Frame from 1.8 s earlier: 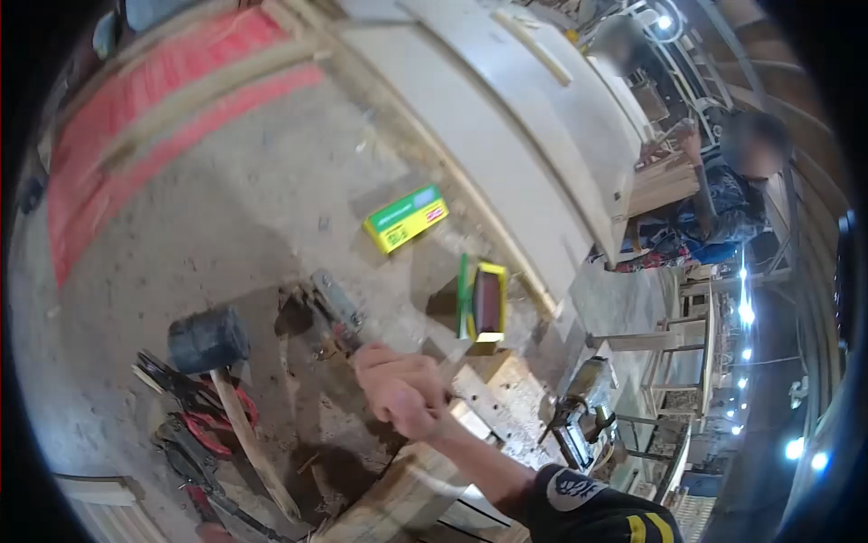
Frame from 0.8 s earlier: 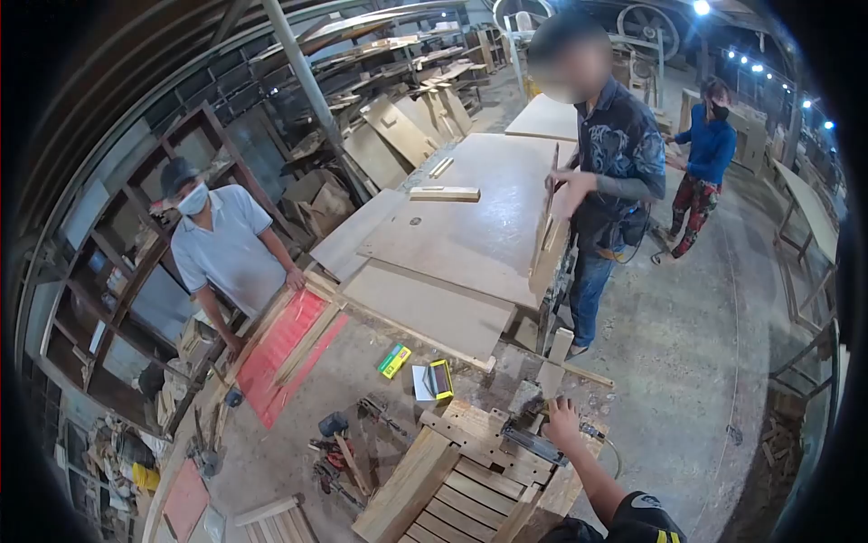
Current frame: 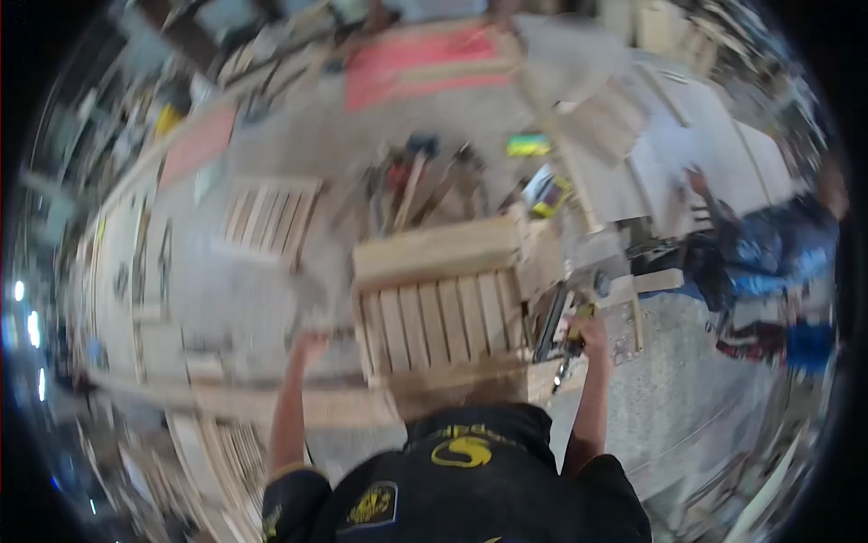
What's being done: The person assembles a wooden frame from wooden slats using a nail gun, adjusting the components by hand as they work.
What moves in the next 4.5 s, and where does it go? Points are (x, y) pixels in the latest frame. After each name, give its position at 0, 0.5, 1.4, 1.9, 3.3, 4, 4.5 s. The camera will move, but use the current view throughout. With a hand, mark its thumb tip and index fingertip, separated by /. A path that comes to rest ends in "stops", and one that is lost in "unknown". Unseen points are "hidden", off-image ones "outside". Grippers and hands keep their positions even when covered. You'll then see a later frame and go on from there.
pneumatic nail gun: (572, 312) (534, 286) (482, 283) (424, 287) (399, 396) (431, 392) (486, 387)
metal toggle clamp with red handle: (319, 335) (317, 338) (308, 340) stops
left hand: (327, 341)/(322, 336) (323, 332)/(323, 340) (316, 329)/(316, 337) (308, 324)/(311, 333) stops
right hand: (568, 314)/(573, 313) (524, 275)/(527, 282) (465, 286)/(474, 291) (406, 294)/(417, 290) (402, 408)/(393, 379) (440, 404)/(432, 376) (496, 402)/(490, 371)

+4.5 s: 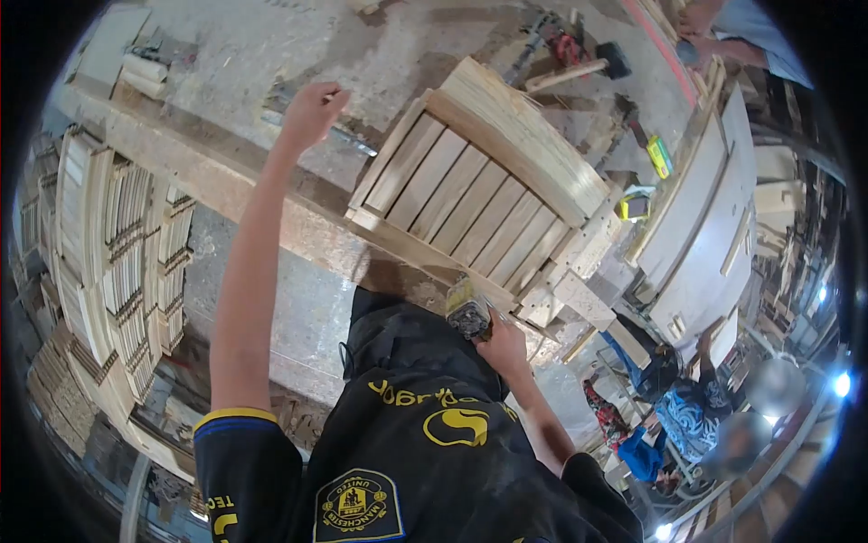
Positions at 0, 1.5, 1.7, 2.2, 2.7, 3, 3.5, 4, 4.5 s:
pneumatic nail gun: (471, 312) (564, 335) (581, 315) (581, 318) (581, 318) (581, 318) (581, 318) hidden hidden
slatted wooden panel: (468, 204) (468, 204) (468, 204) (468, 204) (476, 202) (465, 196) (476, 203) (434, 222) (111, 196)
metal toggle clamp with red handle: (315, 119) (320, 117) (293, 106) (293, 106) (293, 106) (293, 106) (293, 106) (293, 106) hidden
left hand: (348, 93)/(340, 110) (338, 94)/(327, 113) (316, 155)/(293, 149) (544, 21)/(554, 42) (562, 11)/(552, 24) (376, 194)/(363, 180) (417, 210)/(391, 176) (313, 232)/(306, 204) (96, 260)/(102, 258)
right hand: (476, 339)/(491, 305) (563, 345)/(561, 346) (584, 323)/(586, 325) (754, 159)/(746, 131) (539, 170)/(570, 166) (543, 243)/(558, 241) (524, 254)/(538, 255) (522, 247)/(530, 234) (149, 106)/(161, 101)

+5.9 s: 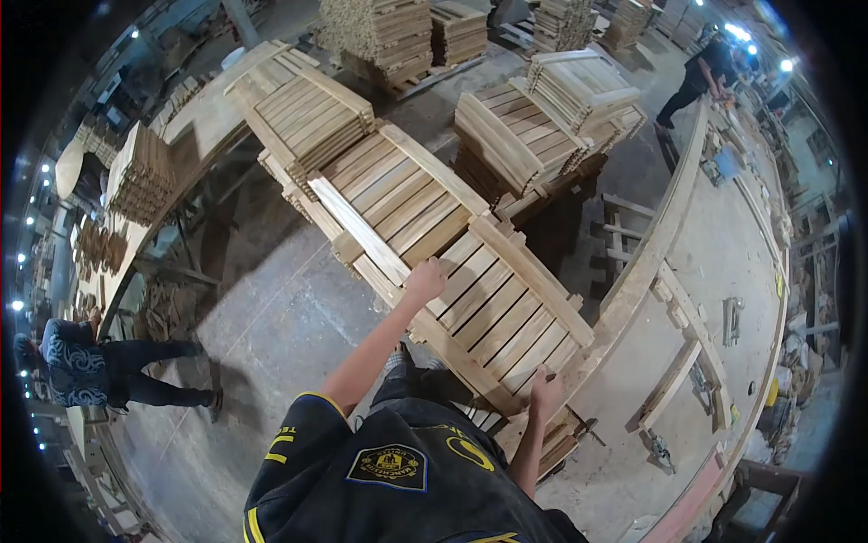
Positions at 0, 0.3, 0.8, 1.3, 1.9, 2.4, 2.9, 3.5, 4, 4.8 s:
slatted wooden panel: (495, 315) (499, 315) (492, 318) (492, 318) (492, 318) (492, 318) (492, 313) (492, 312) (467, 287) (463, 282)
left hand: (443, 276)/(434, 267) (449, 275)/(438, 268) (406, 374)/(397, 358) (309, 434)/(309, 427) (260, 444)/(272, 438) (278, 416)/(293, 408) (378, 316)/(406, 323) (385, 290)/(410, 300) (391, 283)/(416, 297) (433, 316)/(448, 325)
right hand: (542, 367)/(548, 376) (541, 368)/(548, 378) (548, 364)/(568, 368) (410, 362)/(417, 353) (349, 401)/(356, 401) (372, 349)/(379, 348) (476, 243)/(503, 229) (476, 240)/(494, 234) (464, 235)/(475, 232) (505, 254)/(511, 260)

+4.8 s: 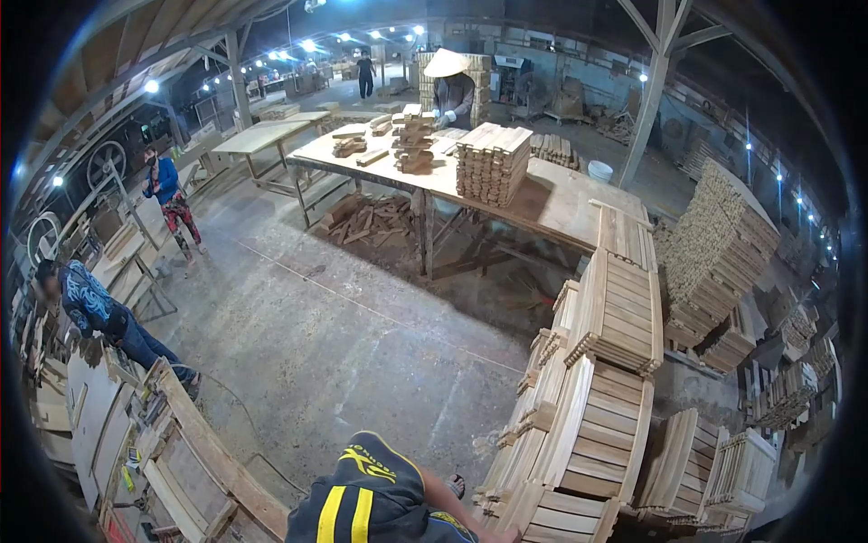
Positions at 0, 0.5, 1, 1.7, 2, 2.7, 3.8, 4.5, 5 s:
slatted wooden panel: (563, 520) (566, 525) (560, 538) outside outside stops
left hand: (524, 513)/(518, 525) (523, 533)/(518, 540) unknown
right hand: (607, 539)/(601, 542) outside unknown

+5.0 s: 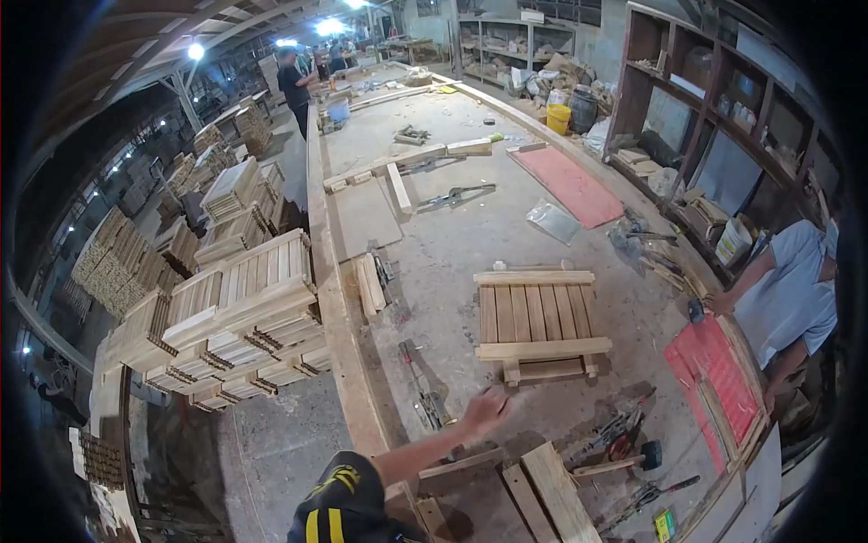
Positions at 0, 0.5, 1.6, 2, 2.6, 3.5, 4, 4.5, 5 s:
slatted wooden panel: (537, 314) hidden (462, 486) (478, 527) (494, 530) (498, 540) stops

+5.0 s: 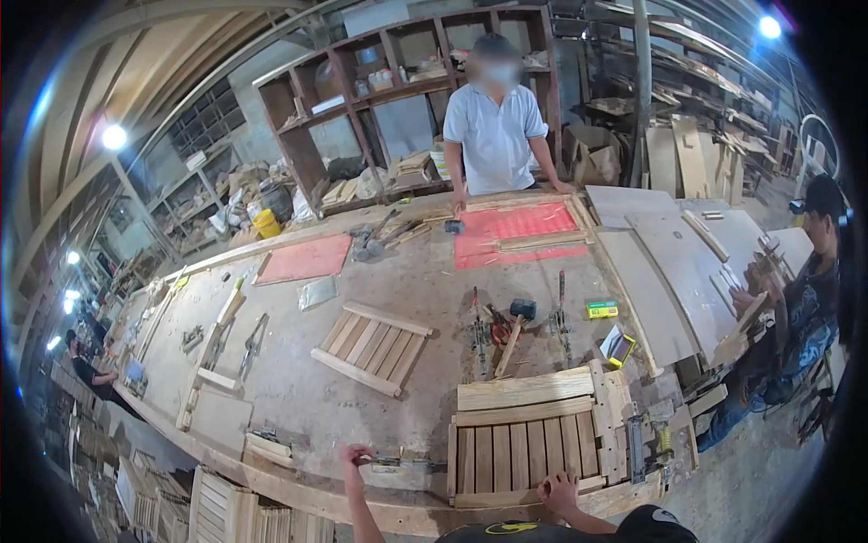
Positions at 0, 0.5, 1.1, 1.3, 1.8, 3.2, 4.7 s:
slatted wooden panel: (525, 455) (529, 451) (528, 451) (529, 451) (528, 454) (506, 408) (506, 408)
metal toggle clamp with red handle: (382, 460) (399, 458) (412, 463) (413, 460) (406, 459) (395, 456) (395, 456)
left hand: (341, 450)/(361, 448) (413, 457)/(406, 466) (431, 457)/(422, 462) (429, 454)/(422, 462) (429, 451)/(423, 459) (464, 291)/(459, 291) (483, 330)/(488, 334)
right hand: (542, 488)/(548, 485) (542, 489)/(548, 485) (542, 488)/(550, 484) (541, 489)/(549, 484) (542, 489)/(548, 483) (572, 258)/(572, 256) (573, 320)/(576, 315)

